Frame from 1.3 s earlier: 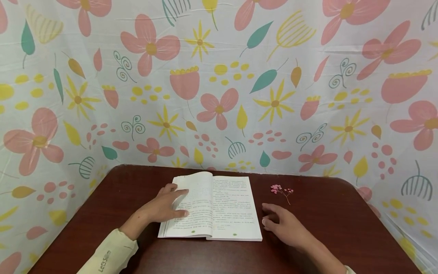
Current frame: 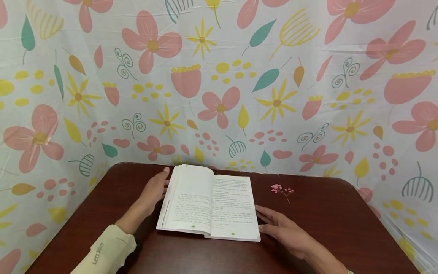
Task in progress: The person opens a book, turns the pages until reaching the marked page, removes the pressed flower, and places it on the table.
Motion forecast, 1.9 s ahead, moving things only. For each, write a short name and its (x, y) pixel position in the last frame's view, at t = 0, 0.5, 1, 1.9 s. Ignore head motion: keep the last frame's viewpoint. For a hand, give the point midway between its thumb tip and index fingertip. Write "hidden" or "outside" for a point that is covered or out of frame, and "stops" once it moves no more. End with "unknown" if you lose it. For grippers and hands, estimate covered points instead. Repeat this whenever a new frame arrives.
paperback book with illustrated cover: (211, 205) (212, 204) (218, 203) (232, 205)
left hand: (176, 170) (176, 168) (191, 174) (229, 216)

